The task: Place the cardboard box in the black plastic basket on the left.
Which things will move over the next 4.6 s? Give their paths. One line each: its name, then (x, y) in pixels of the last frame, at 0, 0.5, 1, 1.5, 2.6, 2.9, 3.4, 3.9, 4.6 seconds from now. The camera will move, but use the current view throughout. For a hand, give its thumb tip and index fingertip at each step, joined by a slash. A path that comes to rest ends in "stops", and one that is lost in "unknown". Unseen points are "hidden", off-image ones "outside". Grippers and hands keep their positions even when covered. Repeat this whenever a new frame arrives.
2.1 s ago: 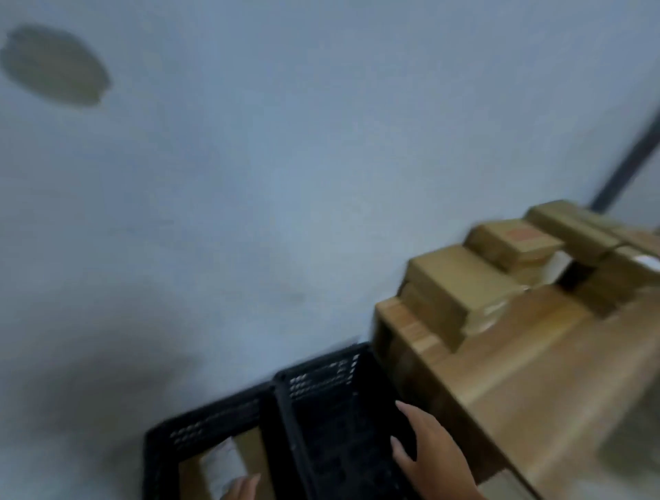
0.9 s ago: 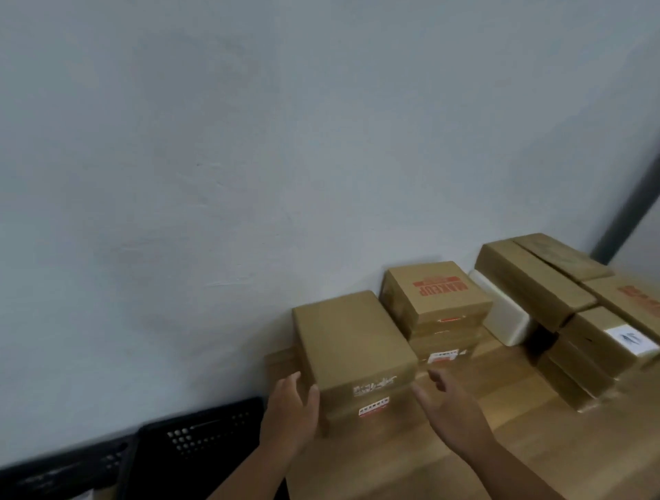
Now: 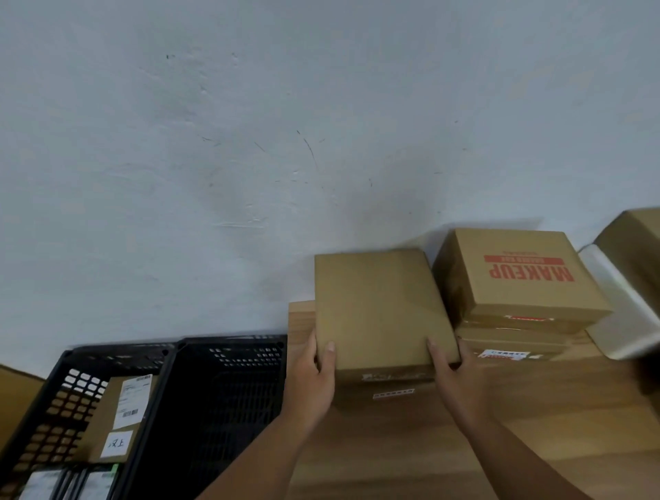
flat cardboard box with white side print: (379, 312) (350, 340) (181, 414) outside outside outside outside outside outside
left hand: (330, 344)/(322, 324) (275, 388)/(280, 363) outside/(112, 490) outside outside outside outside outside outside
right hand: (433, 340)/(442, 337) (410, 385)/(419, 374) outside/(241, 475) outside outside outside/(22, 459) (19, 447)/(62, 410) outside/(48, 388) outside/(21, 375)

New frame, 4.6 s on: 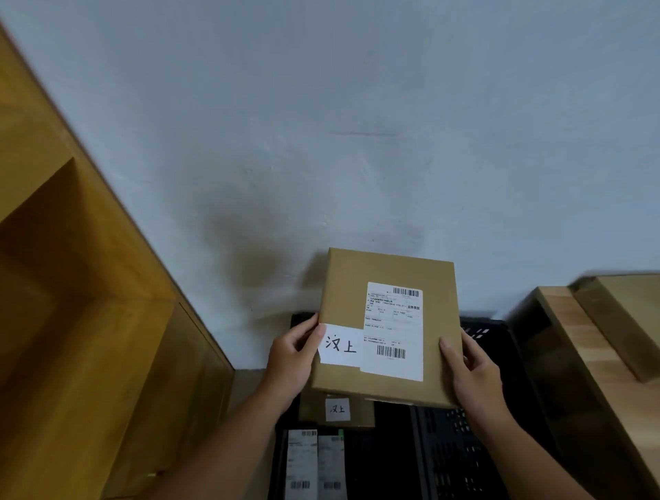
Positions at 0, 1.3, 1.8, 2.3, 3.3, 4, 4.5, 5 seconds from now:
flat cardboard box with white side print: (388, 326) (336, 376) (332, 369) stops
flat cardboard box with red side print: (629, 318) (629, 318) (629, 318) (629, 318) (632, 327) (635, 314) outside outside
left hand: (322, 330)/(320, 315) (325, 381)/(308, 359) (389, 414)/(375, 379) outside outside/(649, 326) outside outside outside
right hand: (440, 344)/(446, 327) (366, 379)/(381, 372) unknown

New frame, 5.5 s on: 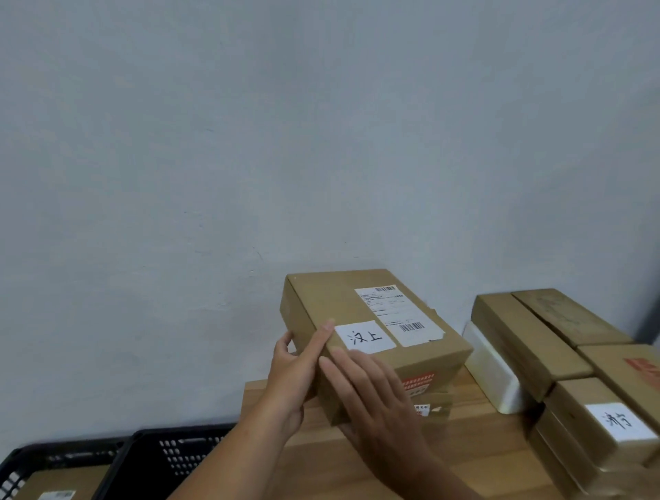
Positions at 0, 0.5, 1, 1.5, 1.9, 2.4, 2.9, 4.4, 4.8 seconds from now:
flat cardboard box with red side print: (369, 330) (358, 341) (286, 377) (70, 471) (24, 492) outside outside (49, 499) (49, 499)
left hand: (334, 326)/(307, 326) (303, 337)/(291, 324) (204, 394)/(204, 387) outside outside outside outside unknown
right hand: (333, 405)/(329, 359) (411, 346)/(408, 339) (327, 382)/(329, 385) (62, 486)/(97, 477) outside/(51, 491) outside outside unknown

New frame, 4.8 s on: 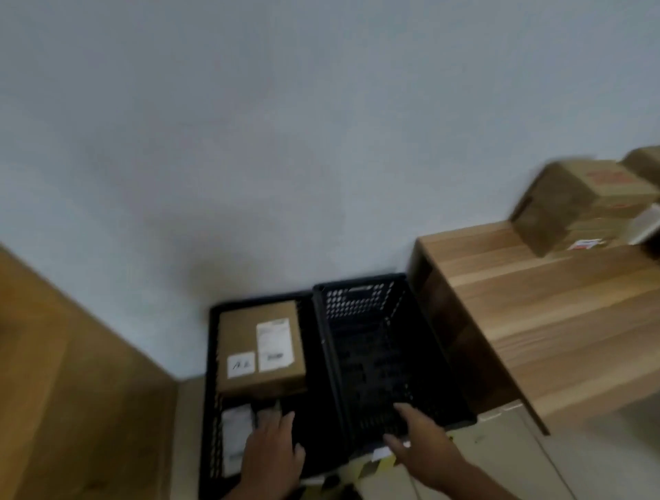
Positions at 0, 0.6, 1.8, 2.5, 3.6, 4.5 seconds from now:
cardboard box printed MAKEUP: (593, 192) (593, 192) (593, 192) (605, 182) (637, 163) (651, 169)

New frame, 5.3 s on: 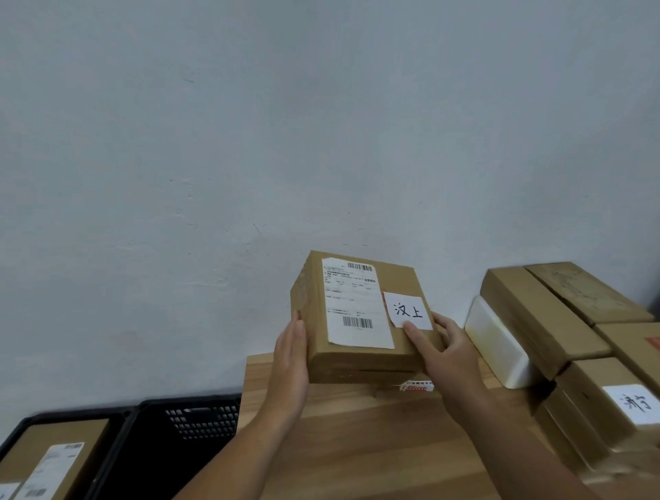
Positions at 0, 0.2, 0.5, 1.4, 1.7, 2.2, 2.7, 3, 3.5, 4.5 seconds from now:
cardboard box printed MAKEUP: (365, 315) (352, 327) (268, 386) outside outside outside outside outside outside outside
left hand: (300, 322)/(300, 307) (297, 333)/(287, 325) (200, 397)/(203, 379) outside outside outside outside outside outside outside
right hand: (407, 326)/(424, 315) (394, 338)/(409, 325) (305, 393)/(322, 382) outside outside outside outside outside outside outside

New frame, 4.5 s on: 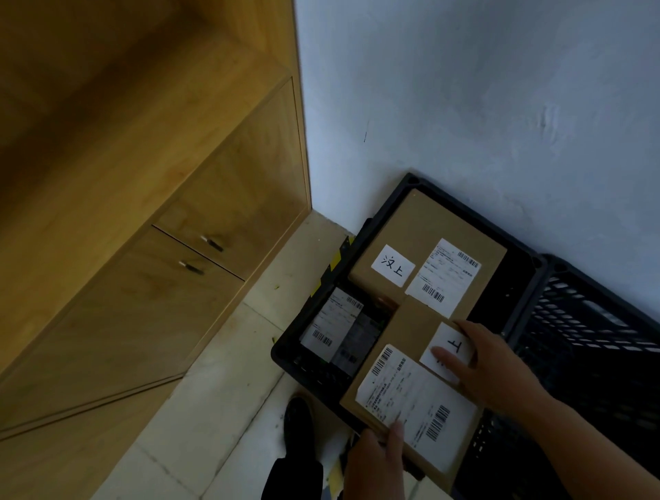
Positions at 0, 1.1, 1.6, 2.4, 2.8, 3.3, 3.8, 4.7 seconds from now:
cardboard box printed MAKEUP: (418, 390) (477, 295) (472, 250) (458, 251) stops
small black parcel with white label and green tag: (358, 342) (358, 342) (358, 342) (358, 342) (358, 342) (358, 342) (358, 343) (379, 360)
left hand: (400, 415)/(394, 436) (432, 293)/(421, 309) (429, 234)/(420, 229) (392, 241)/(385, 222) (359, 345)/(359, 325) (363, 336)/(363, 321) (358, 334)/(358, 320) (360, 354)/(361, 339)
right hand: (435, 352)/(447, 328) (543, 306)/(553, 287) (504, 287)/(517, 279) (479, 304)/(508, 303) (373, 349)/(389, 352) (351, 344)/(362, 346) (353, 345)/(352, 345) (378, 360)/(390, 367)

